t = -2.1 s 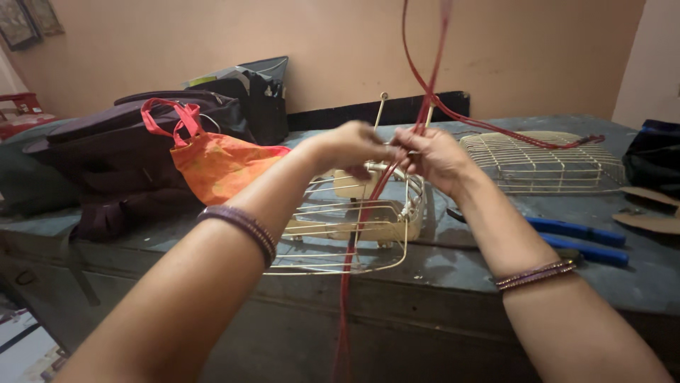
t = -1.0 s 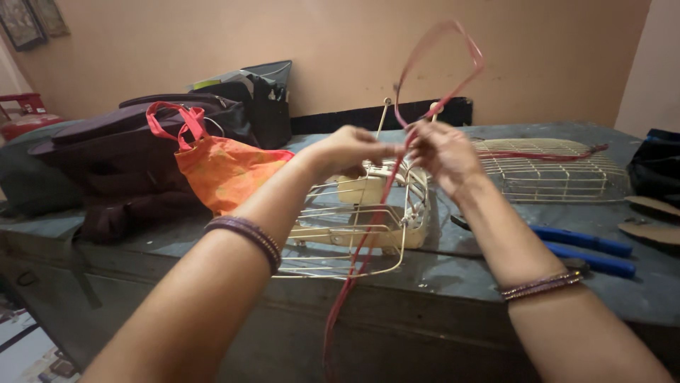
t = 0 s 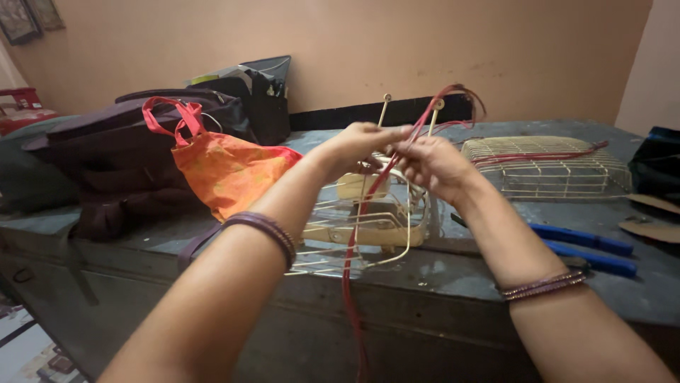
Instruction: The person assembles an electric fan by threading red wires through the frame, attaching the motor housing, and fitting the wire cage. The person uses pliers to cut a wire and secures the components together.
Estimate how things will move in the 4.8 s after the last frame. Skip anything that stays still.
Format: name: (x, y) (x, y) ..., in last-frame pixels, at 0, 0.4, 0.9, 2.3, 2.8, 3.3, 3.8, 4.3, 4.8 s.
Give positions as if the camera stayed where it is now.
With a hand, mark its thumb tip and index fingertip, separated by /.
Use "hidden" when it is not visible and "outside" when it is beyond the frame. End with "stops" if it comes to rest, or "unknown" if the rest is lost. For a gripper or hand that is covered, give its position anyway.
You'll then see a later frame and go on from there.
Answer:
long red wire: (409, 140) (418, 137) (401, 121) (430, 134) (397, 101) (434, 120) (398, 104) (432, 123) (406, 91)
left hand: (404, 134)/(397, 149) (402, 167)/(397, 173) (418, 99)/(402, 112) (408, 190)/(395, 197) (400, 111)/(394, 124) (402, 190)/(376, 196) (400, 118)/(393, 129) (403, 177)/(379, 191) (409, 102)/(396, 114)
right hand: (400, 142)/(397, 152) (455, 109)/(445, 121) (386, 160)/(380, 172) (457, 103)/(445, 114) (378, 162)/(374, 176) (442, 104)/(430, 117) (383, 157)/(377, 169) (434, 107)/(428, 123) (379, 158)/(378, 170)

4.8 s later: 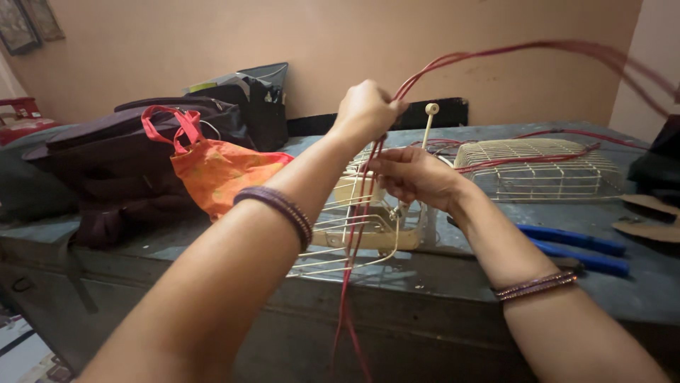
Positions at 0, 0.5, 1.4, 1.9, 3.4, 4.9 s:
long red wire: (399, 96) (439, 112) (475, 99) (606, 46) hidden hidden
flat cream wire fan grille: (342, 218) (342, 218) (342, 218) (342, 218) (342, 218) (346, 201)
left hand: (403, 106)/(390, 118) (401, 177)/(386, 181) (423, 122)/(405, 92) (409, 170)/(386, 107) (242, 289)/(242, 278) (295, 167)/(278, 198)
right hand: (374, 162)/(374, 173) (436, 106)/(426, 114) (446, 105)/(438, 114) (558, 30)/(545, 33) outside (406, 200)/(417, 197)

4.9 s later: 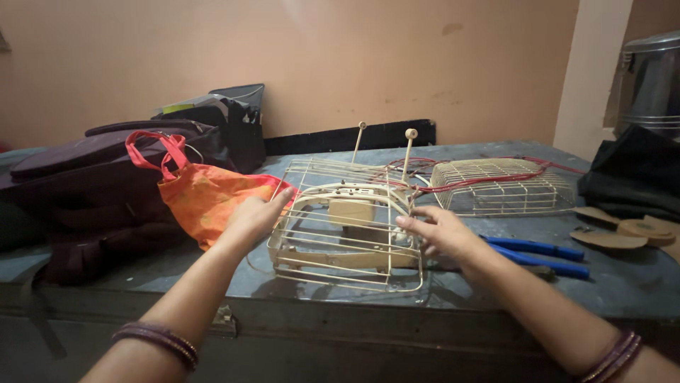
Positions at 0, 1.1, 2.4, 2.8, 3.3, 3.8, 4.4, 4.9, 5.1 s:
flat cream wire fan grille: (342, 221) (343, 220) (324, 235) (326, 237) (332, 233) (331, 216) (335, 223) stops
cream fan frame with motor housing: (350, 218) (344, 226) stops
left hand: (290, 190)/(270, 220) (284, 206)/(283, 220) (276, 197)/(277, 195) (274, 215)/(285, 210) (271, 213)/(278, 203) (270, 200)/(282, 192) (278, 206)/(282, 213) (279, 202)/(286, 208) (278, 199)/(284, 207)
right hand: (400, 220)/(407, 216) (407, 211)/(402, 209) (425, 150)/(429, 148) (402, 163)/(401, 180) (405, 184)/(404, 190) (402, 174)/(397, 177) (408, 184)/(400, 184) (406, 188)/(399, 188) (402, 189)/(399, 187)

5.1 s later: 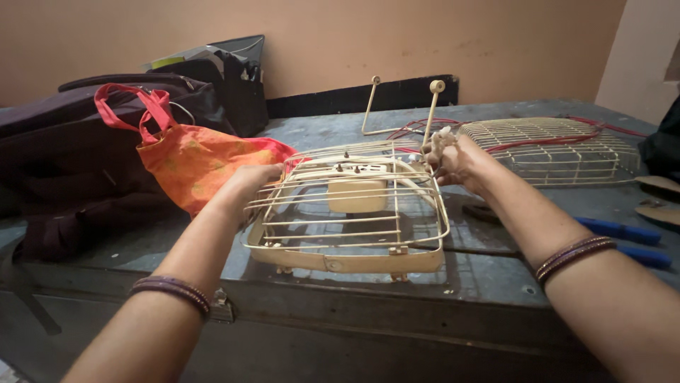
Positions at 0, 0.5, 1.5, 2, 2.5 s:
left hand: (280, 166)/(287, 176) (327, 143)/(309, 152) (347, 145)/(337, 151) (345, 196)/(329, 169) (331, 198)/(329, 173)
right hand: (427, 155)/(422, 152) (428, 154)/(423, 160) (434, 172)/(432, 174) (435, 122)/(437, 117) (394, 182)/(389, 156)

